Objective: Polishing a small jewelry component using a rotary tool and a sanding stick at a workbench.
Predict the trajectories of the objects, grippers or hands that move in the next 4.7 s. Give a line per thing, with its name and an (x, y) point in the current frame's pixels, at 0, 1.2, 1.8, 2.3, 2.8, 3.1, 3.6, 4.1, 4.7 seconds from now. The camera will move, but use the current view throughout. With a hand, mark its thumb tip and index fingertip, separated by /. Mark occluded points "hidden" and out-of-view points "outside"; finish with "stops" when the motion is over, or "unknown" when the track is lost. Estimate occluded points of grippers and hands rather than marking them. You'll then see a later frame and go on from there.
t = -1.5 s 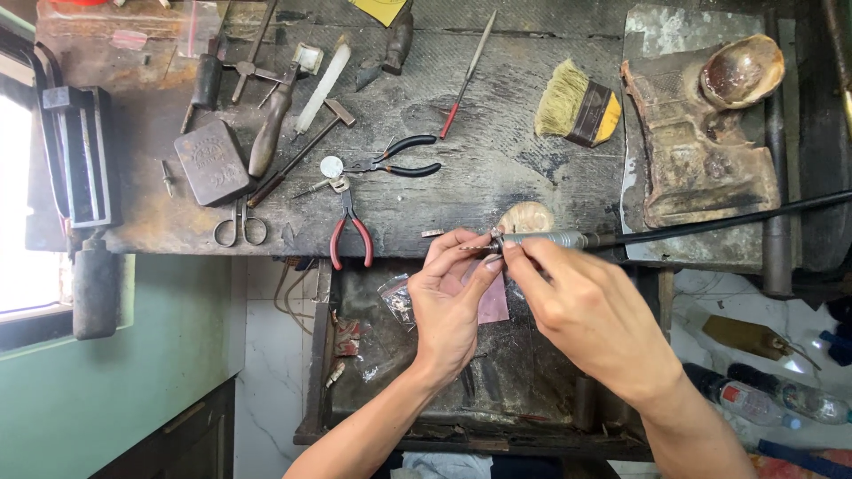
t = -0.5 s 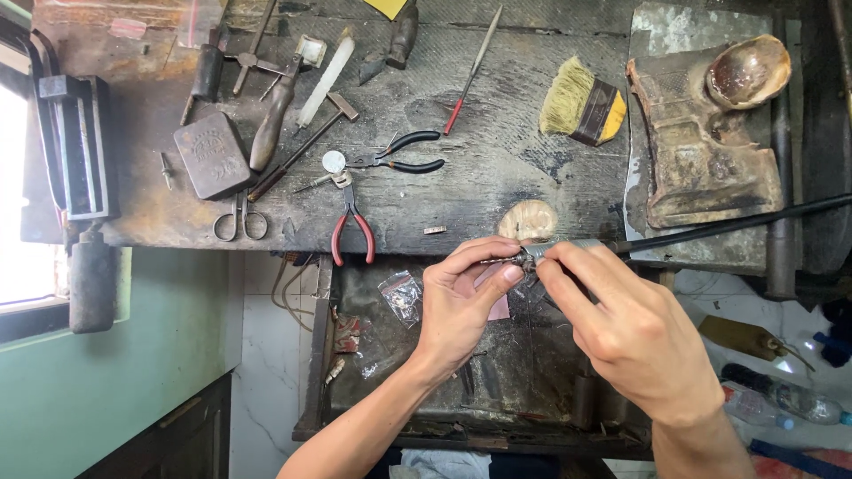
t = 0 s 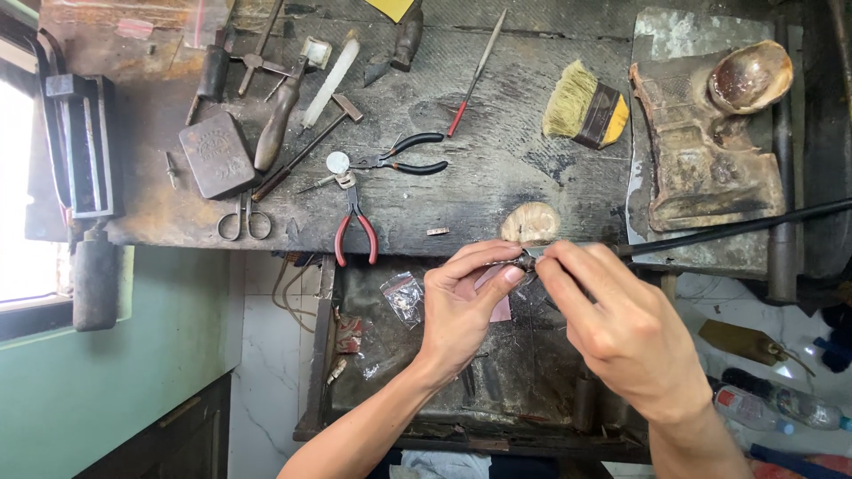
silver rotary tool handpiece: (535, 257) (557, 250) (560, 254) (558, 263) (567, 259) (563, 254) (570, 253) (558, 255) (510, 262)
T-shaped chuck key: (532, 267) (522, 269) (535, 274) (554, 273) (541, 278) (535, 281) (552, 275) (480, 195) (413, 121)
thin metal bit: (495, 263) (488, 265) hidden hidden hidden hidden hidden hidden (470, 270)
left hand: (520, 273)/(518, 254) (508, 264)/(505, 258) (511, 266)/(511, 261) (515, 272)/(514, 272) (517, 269)/(518, 272) (512, 261)/(517, 262) (524, 262)/(525, 264) (516, 266)/(516, 263) (491, 272)/(488, 269)
right hand: (585, 281)/(542, 262) (533, 279)/(535, 267) (554, 282)/(549, 267) (596, 281)/(570, 261) (555, 291)/(552, 270) (544, 282)/(550, 275) (565, 266)/(571, 283) (544, 268)/(551, 264) (514, 244)/(555, 287)

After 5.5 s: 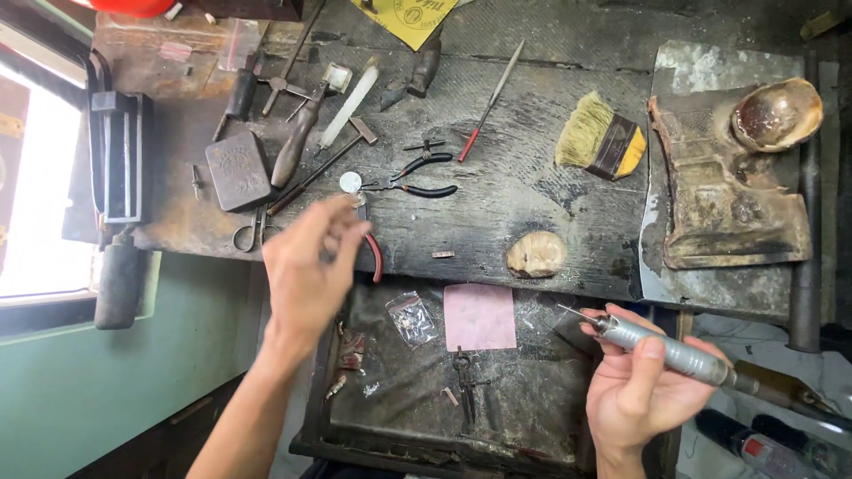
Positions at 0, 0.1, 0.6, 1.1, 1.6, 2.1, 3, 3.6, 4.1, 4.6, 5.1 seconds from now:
silver rotary tool handpiece: (666, 350) (668, 347) (660, 344) (629, 323) (615, 326) (632, 332) (640, 328) (671, 332) (596, 358) (595, 350) (605, 346)
white stick: (350, 105) (350, 105) (356, 88) (491, 266) (505, 290) (483, 275) (335, 116) (343, 113) stops
black-handled pliers: (413, 178) (413, 178) (413, 178) (413, 178) (413, 178) (413, 178) (413, 178) (413, 178) (413, 178) (414, 178) (354, 226)
small silver jewelry piece: (443, 254) (443, 254) (443, 254) (443, 254) (443, 254) (443, 254) (443, 254) (455, 260) (531, 329) (535, 326) (542, 322)
thin metal bit: (385, 201) (374, 189) stops
left hand: (368, 225)/(357, 199) (365, 198)/(365, 170) (340, 111)/(321, 141) (485, 291)/(494, 257) (498, 311)/(508, 282) (472, 299)/(492, 269) (342, 109)/(343, 108) (456, 270)/(458, 257) (536, 335)/(530, 331) (396, 186)/(385, 173) (342, 168)/(363, 188)
right hand: (649, 337)/(687, 344) (648, 333)/(688, 334) (647, 335)/(681, 332) (622, 319)/(659, 308) (602, 322)/(637, 314) (622, 326)/(663, 317) (630, 322)/(669, 312) (648, 315)/(705, 315) (538, 346)/(603, 340) (551, 340)/(611, 336) (558, 337)/(623, 331)

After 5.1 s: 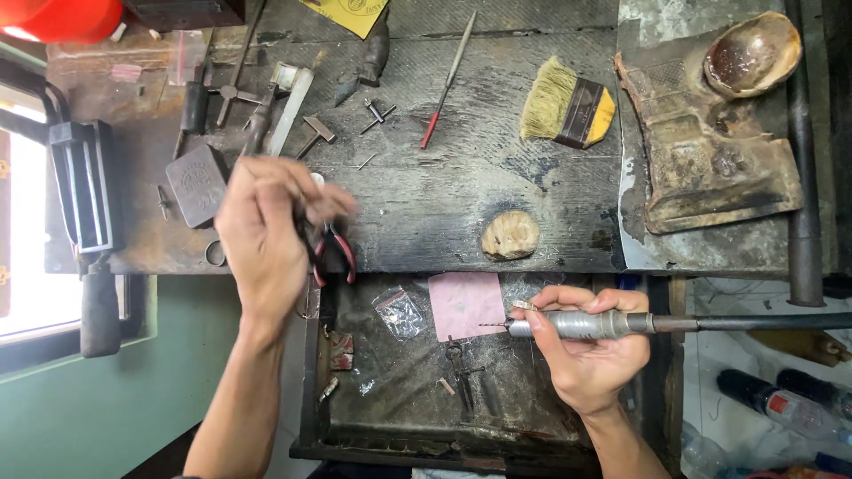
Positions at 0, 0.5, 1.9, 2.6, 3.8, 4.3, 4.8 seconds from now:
silver rotary tool handpiece: (579, 325) (573, 325) (564, 327) (564, 339) (572, 315) (636, 290) (682, 267)
black-handled pliers: (309, 229) (445, 309) (463, 324) (461, 334) (464, 288) (470, 256) (477, 230)
small silver jewelry piece: (522, 305) (520, 308) (505, 320) (504, 332) (513, 275) (523, 251) (532, 228)
left hand: (274, 173)/(300, 191) (464, 318)/(490, 278) (478, 336)/(494, 329) (485, 346)/(491, 340) (492, 293)/(478, 297) (508, 254)/(479, 272) (519, 230)/(525, 211)
right hand: (532, 320)/(595, 308) (529, 322)/(590, 310) (514, 332)/(573, 313) (511, 343)/(568, 324) (522, 316)/(587, 297) (626, 286)/(693, 268) (658, 262)/(719, 252)

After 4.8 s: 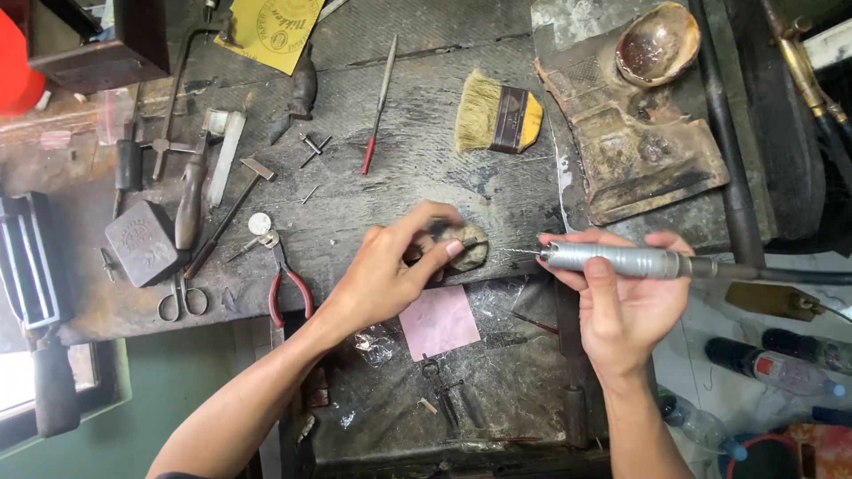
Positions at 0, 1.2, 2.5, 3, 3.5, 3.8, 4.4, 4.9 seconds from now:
silver rotary tool handpiece: (614, 259) (595, 228) (538, 286) (540, 290) (537, 287) (534, 289) (528, 289) (538, 291)
black-handled pliers: (419, 250) (427, 235) (434, 292) (454, 291) stops
small silver jewelry piece: (467, 242) (473, 230) (486, 284) (484, 290) stops
left hand: (457, 245)/(462, 225) (456, 232)/(475, 226) (465, 304)/(477, 277) (443, 302)/(461, 278) (416, 311)/(460, 274) (422, 312)/(462, 277) (423, 320)/(460, 278) (464, 310)/(459, 279)
right hand: (590, 258)/(645, 241) (586, 219)/(632, 203) (483, 294)/(551, 269) (488, 301)/(550, 272) (488, 298)/(542, 269) (487, 300)/(538, 271) (486, 304)/(535, 272) (492, 309)/(553, 270)

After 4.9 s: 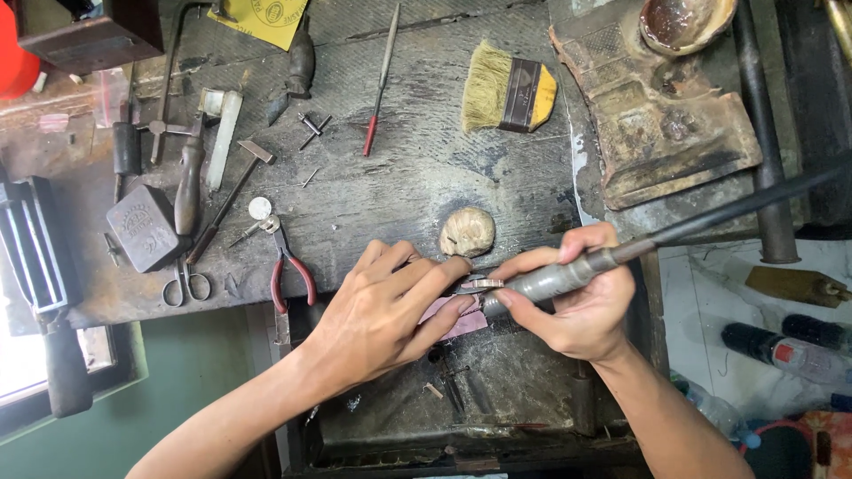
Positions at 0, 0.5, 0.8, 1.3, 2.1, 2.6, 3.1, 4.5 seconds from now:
silver rotary tool handpiece: (547, 282) (548, 286) (546, 284) (539, 286) (574, 245) (627, 208) stops
black-handled pliers: (455, 287) (455, 286) (455, 286) (457, 288) (436, 239) (446, 231) stops
small silver jewelry piece: (489, 282) (487, 284) (487, 282) (483, 285) (461, 230) (493, 226) stops
left hand: (467, 302)/(463, 269) (472, 303)/(464, 276) (471, 299)/(464, 276) (475, 301)/(465, 277) (467, 253)/(482, 227) (467, 243)/(481, 226) (465, 238)/(482, 227) (459, 234)/(482, 227)
right hand: (498, 300)/(563, 259) (499, 296)/(560, 261) (499, 294)/(557, 260) (496, 299)/(550, 264) (535, 251)/(600, 226) (609, 208)/(675, 194) (597, 210)/(663, 202) (592, 206)/(646, 194)

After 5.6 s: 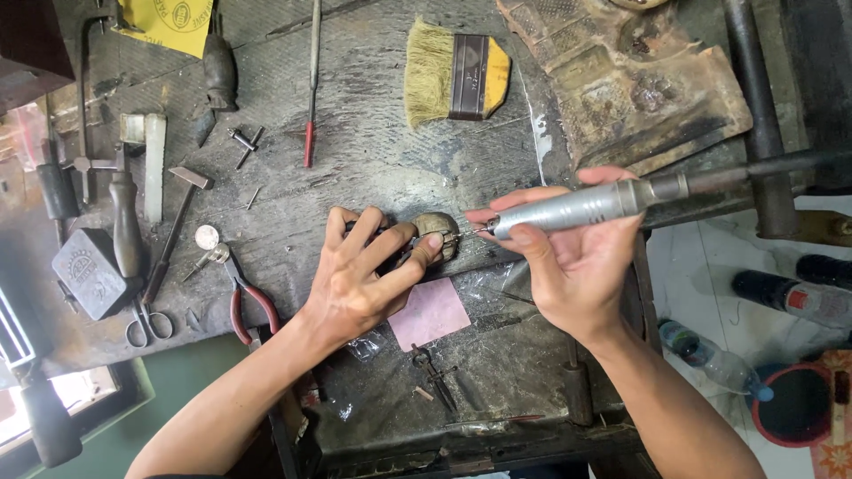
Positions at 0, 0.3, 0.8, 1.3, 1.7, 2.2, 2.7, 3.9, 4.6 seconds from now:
silver rotary tool handpiece: (566, 212) (565, 220) (563, 220) (561, 218) (562, 219) (560, 220) (559, 228) (562, 224) (559, 220)
right hand: (519, 226)/(569, 188) (519, 228)/(572, 197) (513, 226)/(571, 194) (510, 226)/(563, 191) (508, 228)/(560, 200) (507, 226)/(564, 192) (509, 230)/(573, 195) (515, 226)/(566, 205) (518, 225)/(564, 200)

